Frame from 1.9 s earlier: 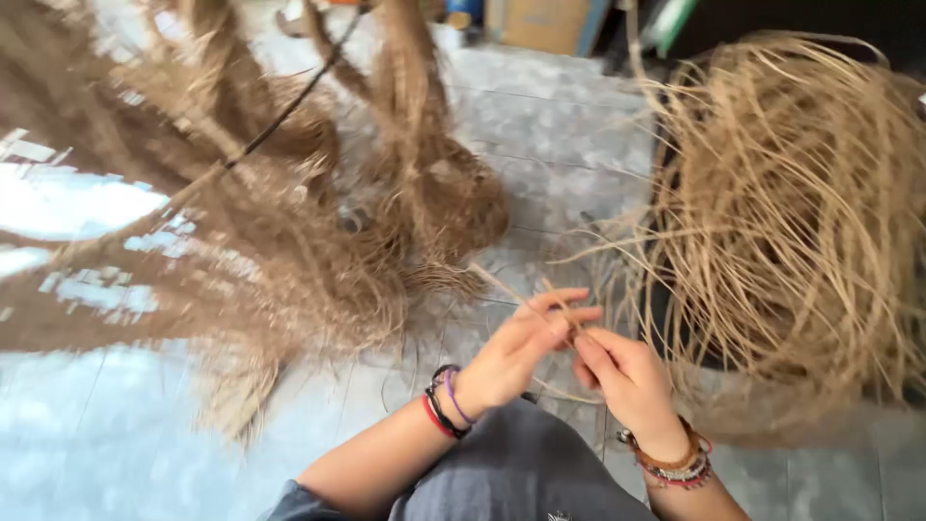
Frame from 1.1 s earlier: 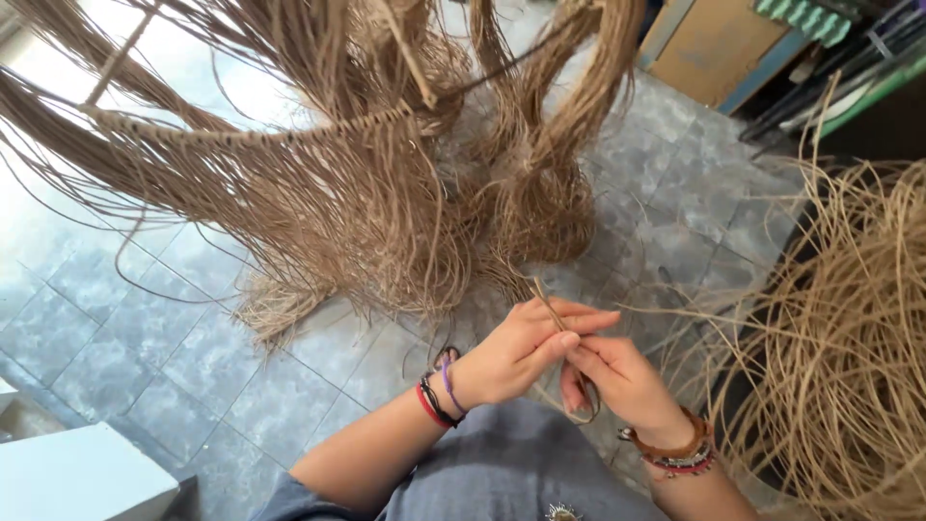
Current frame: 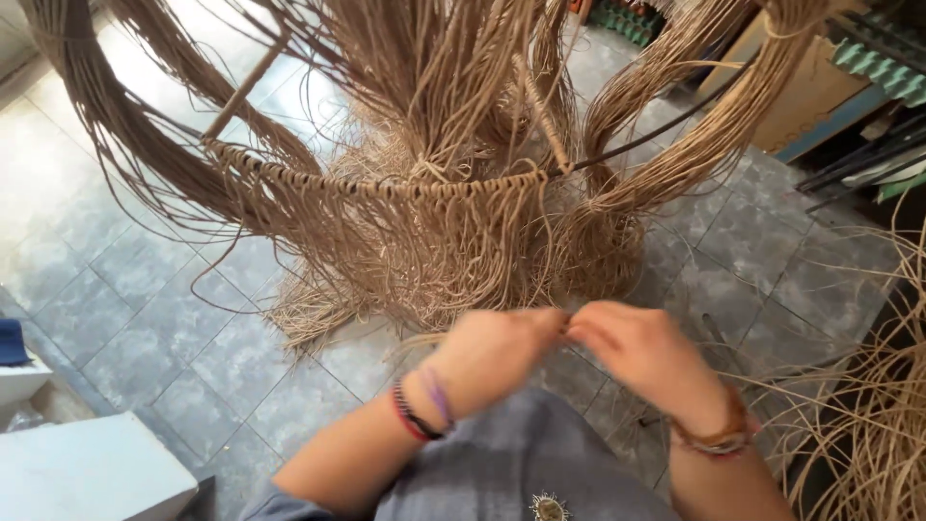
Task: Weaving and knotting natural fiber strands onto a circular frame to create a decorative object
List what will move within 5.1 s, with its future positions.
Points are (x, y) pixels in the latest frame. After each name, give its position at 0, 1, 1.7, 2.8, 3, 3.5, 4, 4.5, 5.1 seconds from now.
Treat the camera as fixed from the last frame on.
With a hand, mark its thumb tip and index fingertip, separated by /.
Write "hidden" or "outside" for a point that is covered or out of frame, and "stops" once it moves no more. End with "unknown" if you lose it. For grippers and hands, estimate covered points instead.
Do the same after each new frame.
tan fiber strand: (564, 327) (524, 314) (552, 289) (567, 263) (602, 237) (520, 155) (535, 188) (570, 226) (567, 197)
left hand: (551, 336)/(549, 333) (441, 327)/(463, 318) (550, 306)/(543, 286) (543, 290)/(539, 294) (597, 272)/(583, 251) (576, 231)/(548, 198) (565, 213)/(545, 227) (599, 282)/(580, 286) (554, 170)/(527, 142)
right hand: (576, 328)/(571, 331) (593, 326)/(587, 326) (568, 287)/(556, 292) (598, 240)/(594, 245) (618, 225)/(594, 215) (556, 155)/(544, 158) (560, 169)/(553, 171) (585, 239)/(549, 230) (582, 219)/(570, 213)

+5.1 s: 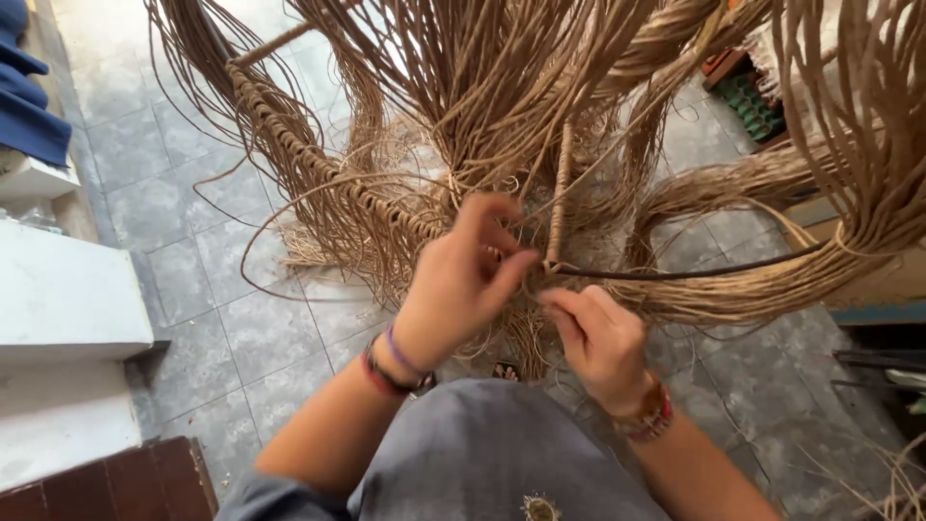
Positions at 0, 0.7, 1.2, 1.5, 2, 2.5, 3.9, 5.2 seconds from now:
tan fiber strand: (541, 284) (521, 297) (548, 308) (547, 304) (541, 299) (536, 302) (509, 324) (528, 317)
left hand: (534, 256)/(519, 216) (454, 325)/(442, 342) (435, 311)/(437, 303) (528, 313)/(529, 279) (500, 317)/(481, 326) (490, 312)/(486, 314) (485, 169)/(487, 234) (494, 345)/(492, 391)
right hand: (551, 308)/(544, 296) (562, 309)/(551, 318) (558, 307)/(544, 321) (546, 313)/(536, 324) (553, 310)/(537, 326) (546, 319)/(532, 329) (550, 320)/(532, 319) (526, 347)/(507, 315)

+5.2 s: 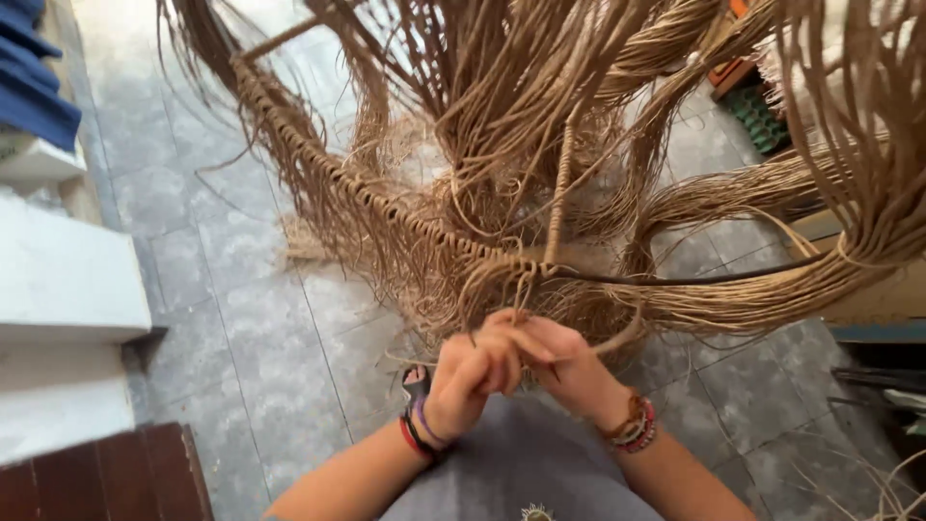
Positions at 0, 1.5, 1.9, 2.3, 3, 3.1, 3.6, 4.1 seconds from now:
left hand: (482, 348)/(479, 393) (484, 395)/(523, 376) outside/(617, 505) outside outside outside outside outside
right hand: (518, 351)/(500, 318) (535, 351)/(538, 312) outside outside outside outside outside outside

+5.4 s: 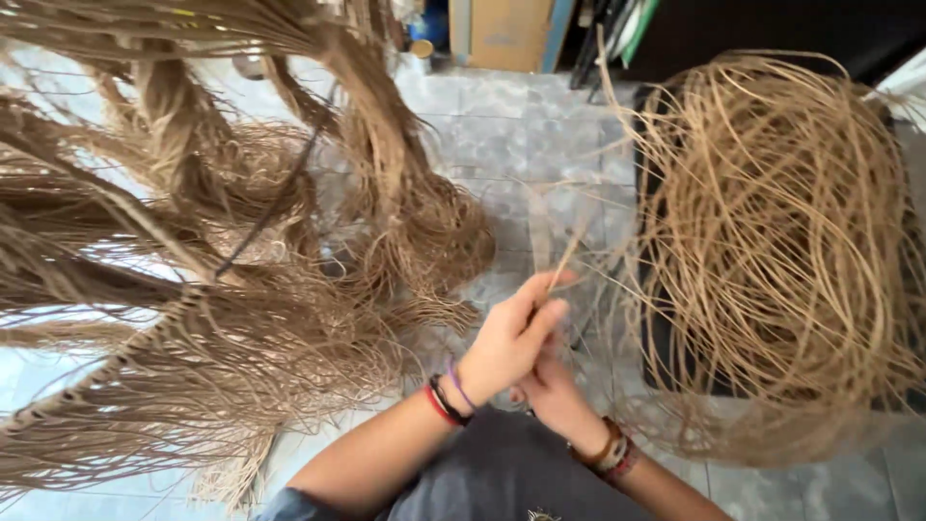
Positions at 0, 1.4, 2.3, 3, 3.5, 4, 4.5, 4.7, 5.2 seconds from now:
tan fiber strand: (551, 289) (385, 272) (353, 300) (370, 321) (348, 335) (338, 344) (304, 353) (316, 359) (329, 337)
left hand: (565, 309)/(577, 280) (381, 262)/(404, 268) (283, 383)/(287, 392) (386, 332)/(356, 330) (331, 377)/(332, 384) (318, 385)/(317, 394) (270, 408)/(285, 399) (268, 414)/(279, 407) (275, 402)/(283, 410)
right hand: (511, 358)/(508, 381) (463, 282)/(448, 288) (437, 232)/(444, 243) (382, 322)/(386, 317) (370, 308)/(368, 306) (371, 306)/(366, 309) (353, 302)/(328, 304) (362, 309)/(360, 314) (386, 292)/(397, 292)

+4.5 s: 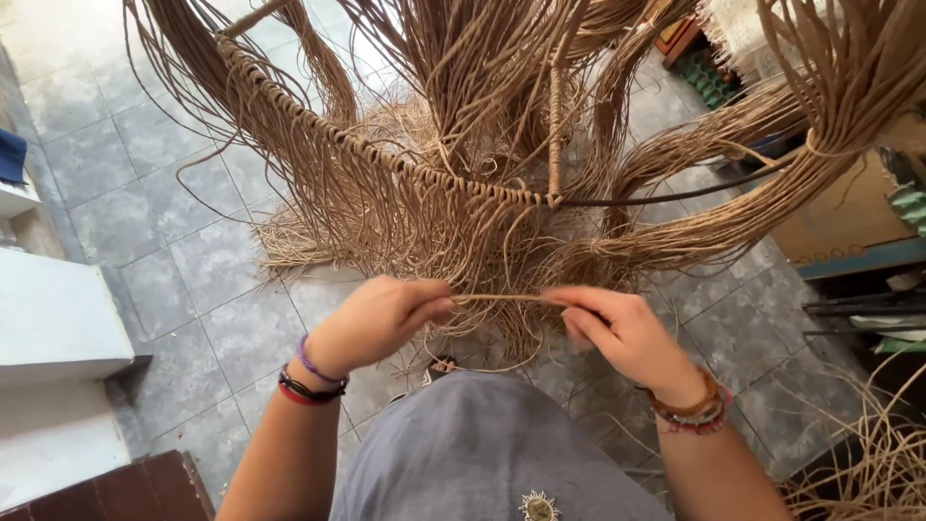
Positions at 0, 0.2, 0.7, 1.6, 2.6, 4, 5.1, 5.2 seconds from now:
tan fiber strand: (501, 298) (500, 309) (520, 305) (525, 181) (547, 256) (542, 257) (542, 238) (544, 240)
left hand: (444, 304)/(451, 306) (439, 306)/(442, 306) (454, 306)/(445, 313) (559, 265)/(540, 221) (549, 232)/(544, 232) (391, 244)/(381, 227) (521, 238)/(526, 209) (472, 257)/(488, 253)
right hand: (572, 311)/(553, 289) (568, 320)/(557, 318) (585, 323)/(589, 331) (549, 185)/(542, 184) (544, 272)/(553, 265) (544, 262)/(539, 274) (551, 250)/(536, 268) (558, 253)/(540, 272)

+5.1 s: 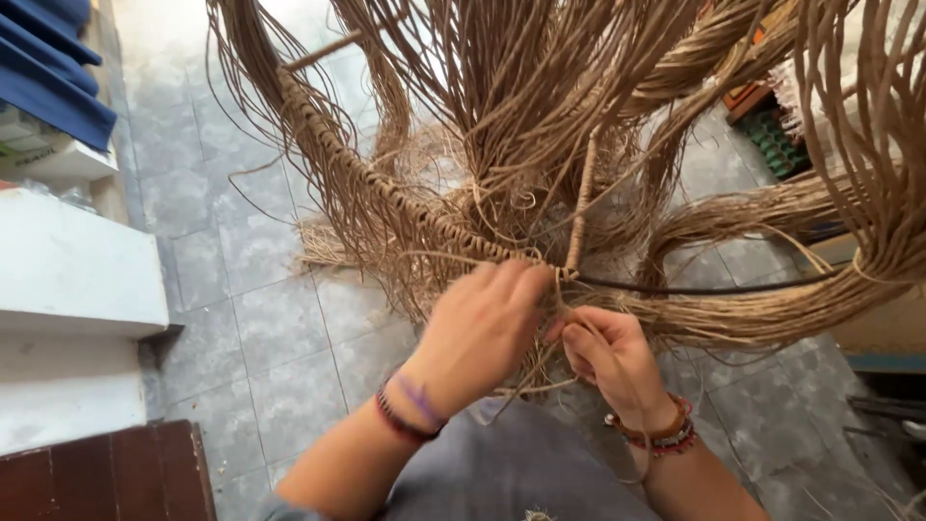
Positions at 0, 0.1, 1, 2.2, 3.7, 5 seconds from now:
tan fiber strand: (558, 311) (562, 312) (532, 358) (550, 325) (535, 333) (543, 275)
left hand: (536, 309)/(546, 281) (485, 316)/(503, 313) (563, 367)/(586, 315) (463, 176)/(500, 236) (535, 362)/(525, 363) (549, 280)/(547, 262)
right hand: (567, 324)/(549, 337) (573, 328)/(552, 342) (569, 321)/(549, 331) (561, 336)/(549, 341) (554, 283)/(556, 270) (576, 293)/(584, 279)

